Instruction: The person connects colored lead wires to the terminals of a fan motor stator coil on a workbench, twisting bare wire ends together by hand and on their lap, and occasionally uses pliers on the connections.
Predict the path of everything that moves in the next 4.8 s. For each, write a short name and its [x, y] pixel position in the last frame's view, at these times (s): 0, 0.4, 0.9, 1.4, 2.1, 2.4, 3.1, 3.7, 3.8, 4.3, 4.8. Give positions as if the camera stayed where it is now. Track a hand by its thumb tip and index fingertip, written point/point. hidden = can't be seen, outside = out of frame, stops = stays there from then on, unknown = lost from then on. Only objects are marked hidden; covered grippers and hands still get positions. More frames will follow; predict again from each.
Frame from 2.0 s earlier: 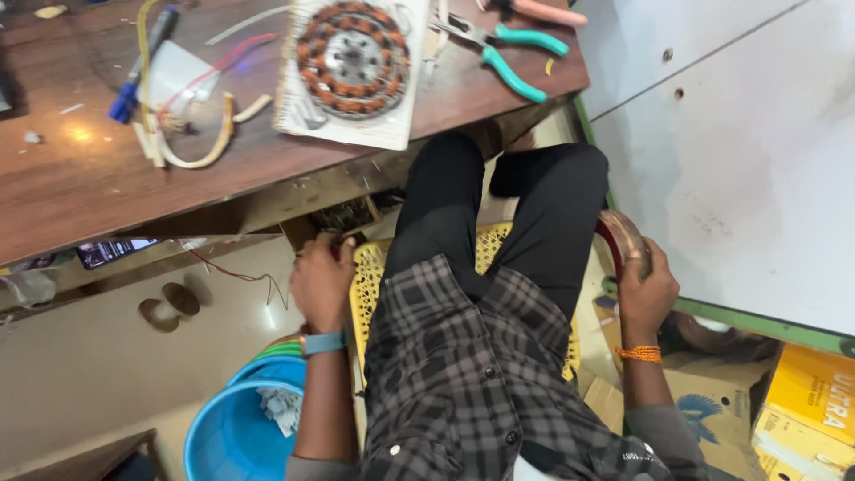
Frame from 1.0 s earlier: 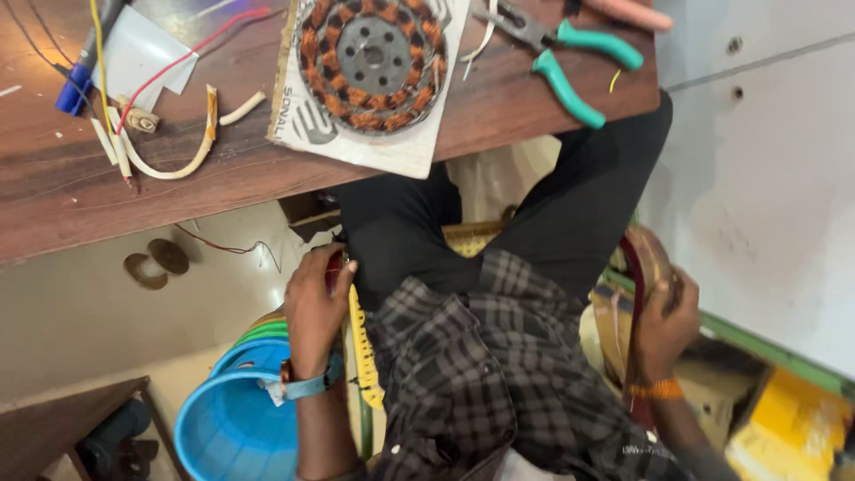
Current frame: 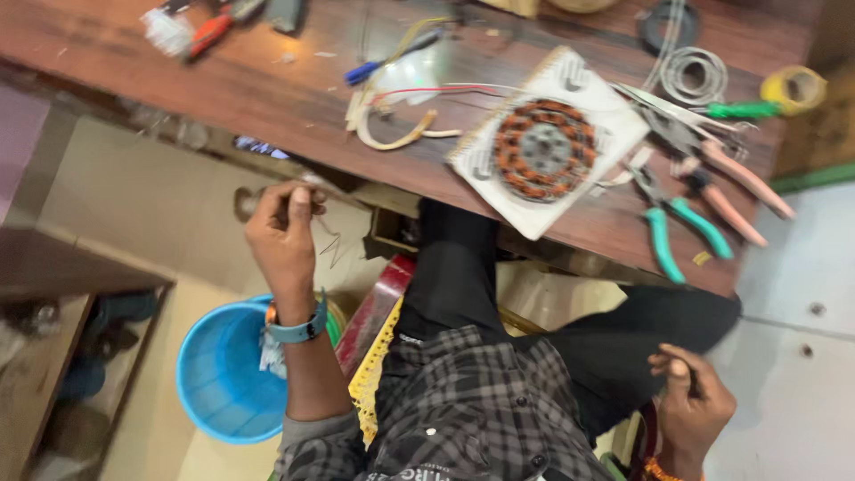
red, yellow and black lead wire bundle: [385, 91] [385, 91] [384, 84] outside [442, 107] [453, 304] [427, 317] [510, 313] [520, 315] [468, 285] [565, 273]
curved cream cable sheath: [390, 144] [390, 144] [390, 144] [346, 89] [316, 41] stops
left hand: [303, 187]/[308, 185] [341, 133]/[332, 139] [364, 113]/[347, 78] [317, 28]/[304, 19] [387, 95]/[393, 76] [427, 293]/[428, 269] [383, 313]/[386, 300] [510, 323]/[507, 307] [507, 326]/[507, 311] [434, 289]/[445, 274] [578, 205]/[584, 203]
right hand: [675, 354]/[664, 349] [574, 304]/[568, 297] [622, 291]/[611, 287] [619, 282]/[607, 275] [687, 386]/[664, 348] [466, 333]/[472, 282] [510, 326]/[508, 326] [511, 307]/[514, 298] [520, 314]/[524, 310] [625, 241]/[624, 237] [619, 176]/[611, 170]

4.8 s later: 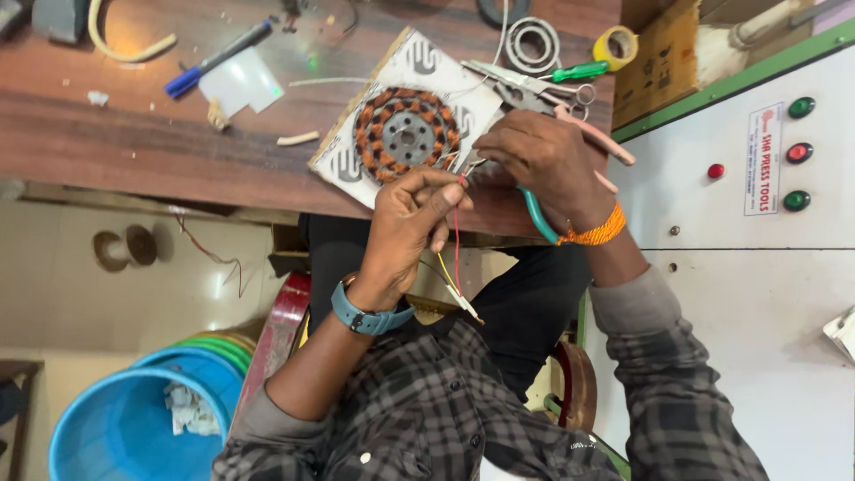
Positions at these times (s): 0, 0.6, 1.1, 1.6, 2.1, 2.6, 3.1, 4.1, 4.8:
red, yellow and black lead wire bundle: [453, 261] [437, 249] [433, 255] [432, 250] [436, 253] [438, 252] [437, 261] [435, 254] [437, 250]
left hand: [456, 188]/[463, 184] [437, 171]/[444, 156] [451, 172]/[447, 154] [452, 165]/[448, 156] [452, 169]/[456, 154] [452, 161]/[453, 150] [458, 169]/[459, 156] [445, 169]/[453, 155] [461, 164]/[453, 149]
right hand: [491, 151]/[481, 146] [490, 152]/[497, 143] [485, 142]/[492, 135] [494, 155]/[497, 146] [486, 151]/[494, 137] [476, 163]/[480, 151] [476, 173]/[482, 162] [466, 144]/[474, 137] [472, 137]/[479, 130]

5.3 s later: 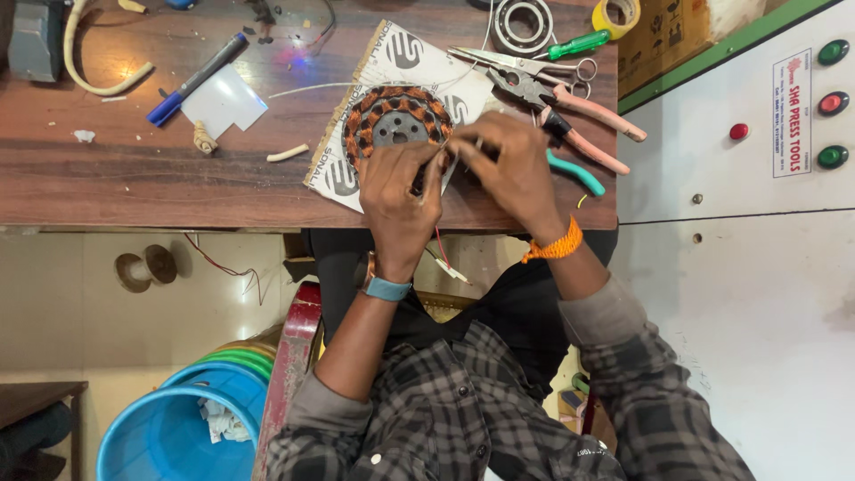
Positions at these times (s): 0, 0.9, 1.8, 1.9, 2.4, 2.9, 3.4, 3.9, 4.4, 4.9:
right hand: [452, 144]/[456, 135] [448, 142]/[450, 129] [454, 165]/[454, 152] [453, 134]/[458, 124] [606, 107]/[605, 114] [607, 118]/[614, 115] [529, 129]/[520, 125] [462, 152]/[455, 132] [454, 156]/[441, 138] [456, 154]/[444, 137]

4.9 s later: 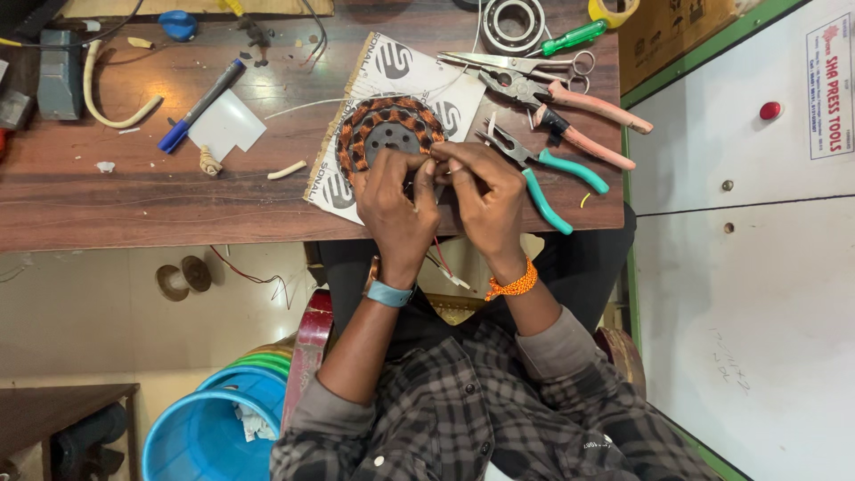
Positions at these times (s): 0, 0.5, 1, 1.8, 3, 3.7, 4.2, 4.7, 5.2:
steel scissors: [530, 63] [530, 63] [530, 63] [530, 63] [530, 63] [534, 65] [563, 63] [613, 268] [477, 219]
left hand: [432, 161]/[423, 166] [431, 162]/[424, 166] [433, 167]/[428, 168] [451, 164]/[445, 156] [456, 161]/[454, 156] [438, 175]/[437, 163] [444, 169]/[440, 156] [446, 171]/[444, 161] [454, 170]/[454, 162]
right hand: [455, 158]/[441, 142] [447, 150]/[439, 146] [441, 153]/[437, 152] [475, 160]/[448, 152] [466, 153]/[471, 141] [586, 87]/[582, 60] [622, 83]/[623, 50] [594, 330]/[576, 288] [472, 287]/[467, 250]

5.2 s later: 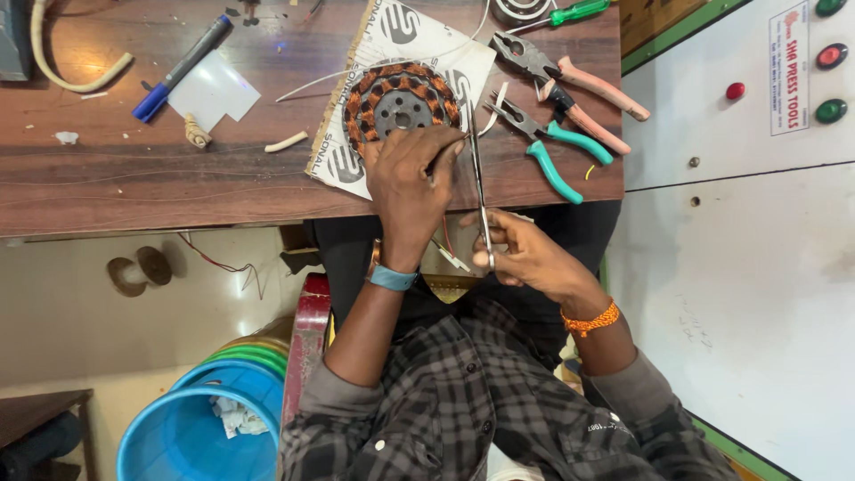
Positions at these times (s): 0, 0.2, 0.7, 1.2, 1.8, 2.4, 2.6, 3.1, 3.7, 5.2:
red, yellow and black lead wire bundle: [445, 242] [445, 249] [450, 252] [450, 253] [448, 234] [431, 230] [447, 220] [439, 238] [401, 272] [389, 250]
steel scissors: [480, 194] [483, 200] [489, 200] [498, 192] [609, 93] [541, 88] stops
left hand: [457, 144]/[458, 136] [465, 146]/[463, 139] [469, 150]/[465, 146] [467, 148]/[465, 144] [456, 135]/[446, 120] [433, 126]/[430, 117] [403, 169]/[359, 131] [455, 289]/[433, 237] [388, 280]/[418, 268] [412, 162]/[432, 64]
right hand: [473, 263]/[463, 228] [476, 275]/[461, 223] [483, 265]/[482, 231] [495, 252]/[511, 248] [586, 145]/[618, 68] [591, 130]/[584, 111] [560, 177]/[568, 154] [452, 250]/[446, 224] [462, 287]/[460, 267] [503, 267]/[501, 260]

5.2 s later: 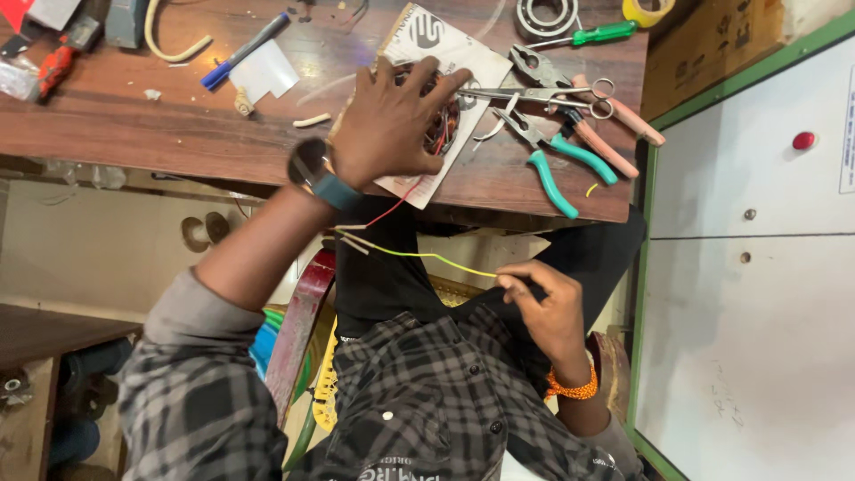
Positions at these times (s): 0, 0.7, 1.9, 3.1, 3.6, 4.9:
red, yellow and black lead wire bundle: [394, 238] [394, 225] [391, 134] [340, 159] stops
left hand: [432, 163]/[462, 74] [379, 195]/[392, 180] [362, 130]/[358, 115] [457, 159]/[457, 148] stops
right hand: [503, 277]/[504, 271] [509, 214]/[507, 218] [479, 161]/[482, 142] [531, 171]/[545, 156] [491, 172]/[495, 163] [495, 141]/[493, 133]

